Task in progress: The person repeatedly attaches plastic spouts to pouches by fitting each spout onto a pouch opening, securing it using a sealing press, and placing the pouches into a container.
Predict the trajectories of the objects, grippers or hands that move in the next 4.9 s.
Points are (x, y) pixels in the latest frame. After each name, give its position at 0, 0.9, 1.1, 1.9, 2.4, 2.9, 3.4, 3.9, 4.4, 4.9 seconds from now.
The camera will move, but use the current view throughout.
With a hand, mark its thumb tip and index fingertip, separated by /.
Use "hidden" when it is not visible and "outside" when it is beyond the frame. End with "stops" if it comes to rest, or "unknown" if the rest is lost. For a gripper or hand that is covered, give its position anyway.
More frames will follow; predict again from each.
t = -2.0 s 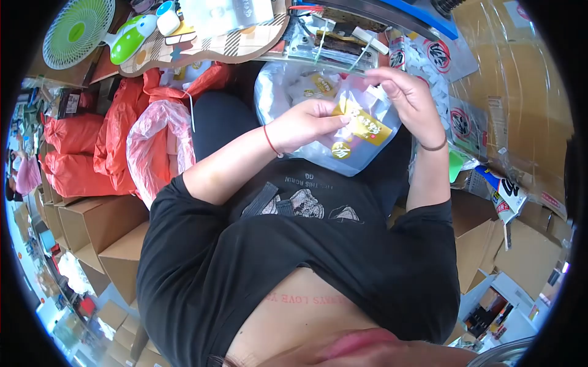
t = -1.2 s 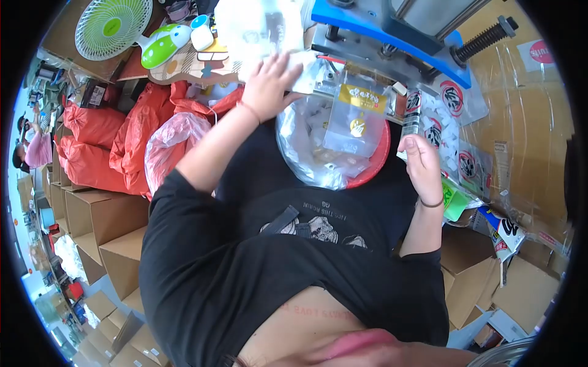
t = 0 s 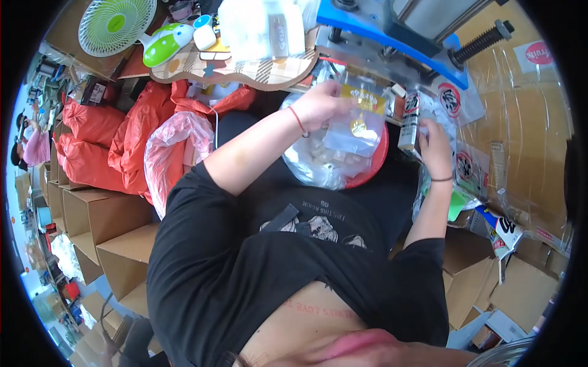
clear pouch with gold label: (263, 33) (356, 139) (367, 158) (359, 115) hidden hidden hidden hidden hidden hidden
clear pouch with gold label: hidden (267, 37) (267, 37) (271, 76) (360, 142) (362, 127) (357, 116) hidden hidden hidden
clear pouch with gold label: hidden hidden hidden hidden (268, 44) (268, 44) (283, 74) (360, 143) (359, 114) (359, 118)
clear pouch with gold label: hidden hidden hidden hidden hidden hidden hidden (264, 35) (264, 35) (280, 73)
white plastic spout: hidden (388, 102) (386, 114) hidden hidden hidden hidden hidden hidden hidden
white plastic spout: hidden hidden hidden (441, 128) (383, 106) (371, 83) hidden hidden hidden hidden
white plastic spout: hidden hidden hidden hidden hidden hidden (431, 128) (378, 99) (369, 74) hidden
left hand: (353, 99)/(349, 92) (357, 135)/(359, 139) (367, 153)/(371, 154) (280, 96)/(296, 85) (351, 135)/(352, 137) (359, 117)/(362, 117) (286, 87)/(292, 71) (355, 135)/(351, 139) (362, 109)/(364, 109) (287, 90)/(289, 69)
right hand: (423, 135)/(423, 121) (393, 99)/(388, 102) (405, 117)/(403, 108) (437, 131)/(441, 119) (386, 109)/(383, 106) (426, 139)/(429, 129) (433, 132)/(434, 125) (379, 100)/(379, 99) (416, 143)/(418, 138) (430, 146)/(431, 135)

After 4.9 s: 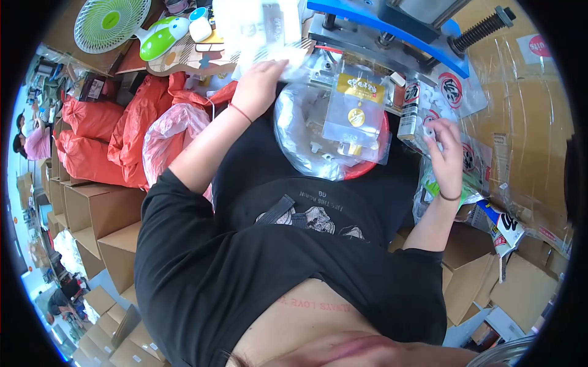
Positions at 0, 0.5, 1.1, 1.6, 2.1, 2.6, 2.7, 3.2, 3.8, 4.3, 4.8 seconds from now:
clear pouch with gold label: (274, 62) (355, 132) (360, 115) (356, 105) (349, 106) (341, 118) stops
white plastic spout: (430, 134) (384, 94) (369, 70) (365, 64) (366, 68) hidden hidden hidden hidden hidden hidden
white plastic spout: hidden hidden hidden (420, 141) (425, 140) (433, 132) (430, 131) (432, 134) (431, 138) stops
left hand: (283, 80)/(285, 58) (353, 122)/(353, 130) (357, 111)/(362, 107) (351, 99)/(356, 97) (344, 106)/(346, 103) (115, 315)/(103, 309) unknown
right hand: (430, 136)/(431, 125) (387, 95)/(386, 89) (423, 107)/(424, 91) (409, 140)/(416, 132) (419, 143)/(417, 133) (425, 125)/(429, 121) stops

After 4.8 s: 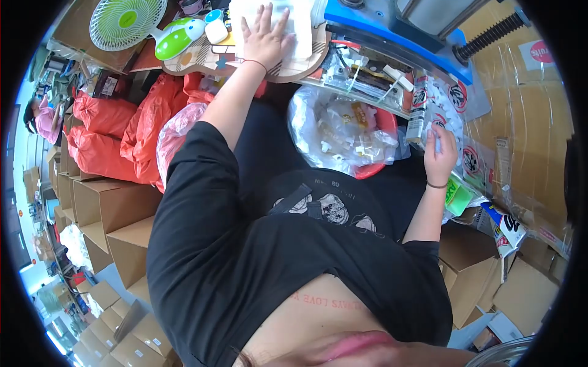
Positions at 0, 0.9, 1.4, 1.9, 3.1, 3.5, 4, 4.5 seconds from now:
clear pouch with gold label: (272, 29) (372, 150) (366, 105) (366, 105) hidden hidden hidden hidden
clear pouch with gold label: hidden (274, 42) (274, 42) (287, 59) (368, 109) (368, 109) hidden hidden
clear pouch with gold label: hidden hidden hidden hidden (313, 68) (330, 85) (376, 151) (376, 147)
white plastic spout: (436, 142) (395, 118) hidden hidden hidden hidden hidden hidden
white plastic spout: hidden hidden hidden hidden hidden (391, 122) (413, 107) (397, 108)
left hand: (292, 34)/(287, 10) (370, 137)/(374, 143) (367, 104)/(369, 97) (288, 78)/(292, 71) (337, 72)/(318, 58) (308, 83)/(311, 82) (375, 137)/(376, 143) (374, 149)/(383, 142)
right hand: (432, 132)/(434, 128) (399, 116)/(396, 112) (442, 117)/(432, 122) (429, 121)/(423, 119) (434, 122)/(435, 112) (398, 121)/(395, 116) (419, 101)/(412, 96) (455, 110)/(448, 106)

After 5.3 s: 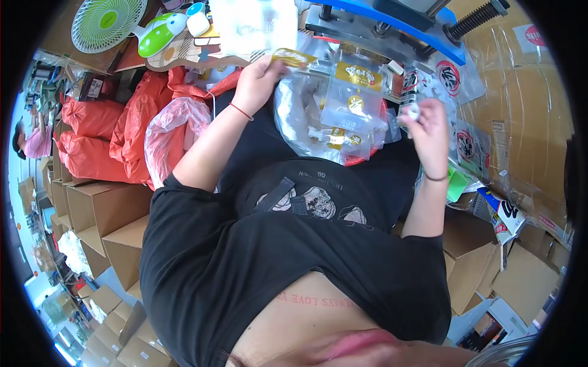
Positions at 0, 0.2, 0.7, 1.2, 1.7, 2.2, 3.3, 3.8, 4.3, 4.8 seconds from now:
clear pouch with gold label: (299, 61) (344, 92) (374, 133) (365, 126) (354, 91) hidden hidden hidden hidden hidden
clear pouch with gold label: hidden (256, 26) (256, 26) (256, 26) (255, 26) (347, 96) (370, 132) (358, 103) (354, 91) hidden
clear pouch with gold label: hidden hidden hidden hidden hidden (257, 24) (257, 24) (257, 24) (262, 36) (352, 107)
white plastic spout: (411, 111) (383, 91) (405, 93) (382, 89) hidden hidden hidden hidden hidden hidden
white plastic spout: hidden hidden hidden hidden (432, 108) (384, 85) (394, 99) (367, 63) hidden hidden
white plastic spout: hidden hidden hidden hidden hidden hidden hidden hidden (438, 109) (379, 75)
left hand: (282, 65)/(286, 61) (328, 95)/(324, 92) (370, 131)/(374, 133) (364, 132)/(370, 128) (287, 41)/(270, 14) (326, 97)/(323, 96) (366, 127)/(367, 129) (351, 91)/(355, 94) (285, 63)/(278, 32) (343, 107)/(339, 107)
right hand: (404, 115)/(417, 100) (387, 96)/(387, 84) (402, 91)/(402, 93) (424, 91)/(423, 79) (431, 110)/(434, 94) (391, 89)/(386, 82) (399, 91)/(392, 87) (424, 103)/(421, 87) (437, 104)/(439, 94) (384, 77)/(382, 75)

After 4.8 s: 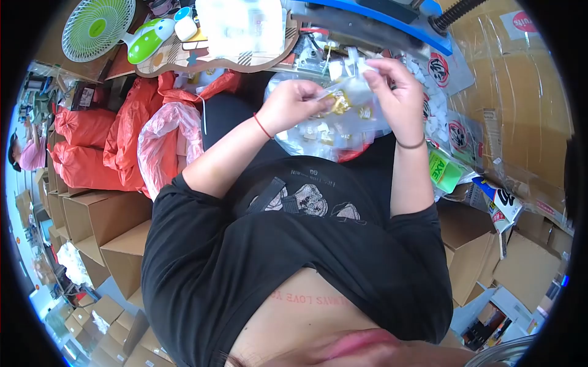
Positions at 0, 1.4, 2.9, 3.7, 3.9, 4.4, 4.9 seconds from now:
clear pouch with gold label: (340, 103) (347, 90) hidden hidden hidden hidden hidden
clear pouch with gold label: (243, 28) (320, 75) (350, 124) (316, 114) (317, 113) (333, 136) (327, 131)
white plastic spout: hidden hidden hidden hidden (404, 115) (358, 102) (355, 92)
left hand: (332, 103)/(328, 104) (306, 87)/(307, 87) (352, 116)/(357, 111) (308, 102)/(310, 100) (305, 101)/(304, 102) (337, 119)/(339, 127) (331, 116)/(338, 122)
right hand: (370, 71)/(369, 69) (412, 101)/(411, 97) (416, 91)/(419, 80) (420, 106)/(423, 98) (401, 114)/(401, 107) (355, 96)/(355, 97) (364, 85)/(360, 79)

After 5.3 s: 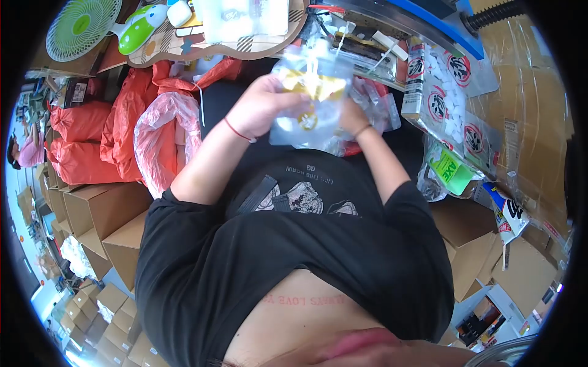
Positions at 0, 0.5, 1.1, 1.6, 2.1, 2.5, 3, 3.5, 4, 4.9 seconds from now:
clear pouch with gold label: (309, 103) (357, 78) (353, 77) hidden hidden hidden hidden hidden hidden hidden
clear pouch with gold label: (246, 18) (246, 18) (267, 37) (352, 114) (353, 77) (352, 79) hidden hidden hidden hidden
clear pouch with gold label: hidden hidden hidden (241, 11) (241, 11) (261, 38) (350, 99) (358, 81) (355, 79) hidden
clear pouch with gold label: hidden hidden hidden hidden hidden hidden (240, 11) (240, 11) (255, 26) (366, 124)
white plastic spout: hidden hidden (326, 161) (381, 75) hidden hidden hidden hidden hidden hidden
white plastic spout: hidden hidden hidden hidden (416, 93) (417, 86) (375, 57) (363, 35) hidden hidden
white plastic spout: hidden hidden hidden hidden hidden hidden hidden hidden (444, 86) (389, 78)
left hand: (306, 98)/(311, 88) (354, 69)/(359, 63) (261, 54)/(263, 46) (345, 109)/(348, 117) (351, 75)/(354, 73) (270, 61)/(266, 31) (341, 97)/(339, 104) (356, 79)/(360, 78) (265, 58)/(274, 38) (363, 124)/(370, 120)
right hand: (330, 108)/(327, 96) (328, 117)/(332, 110) (325, 166)/(323, 154) (389, 66)/(387, 63) (406, 90)/(413, 81) (411, 90)/(415, 75) (373, 59)/(375, 57) (431, 89)/(432, 71) (445, 90)/(449, 80) (447, 79)/(435, 74)

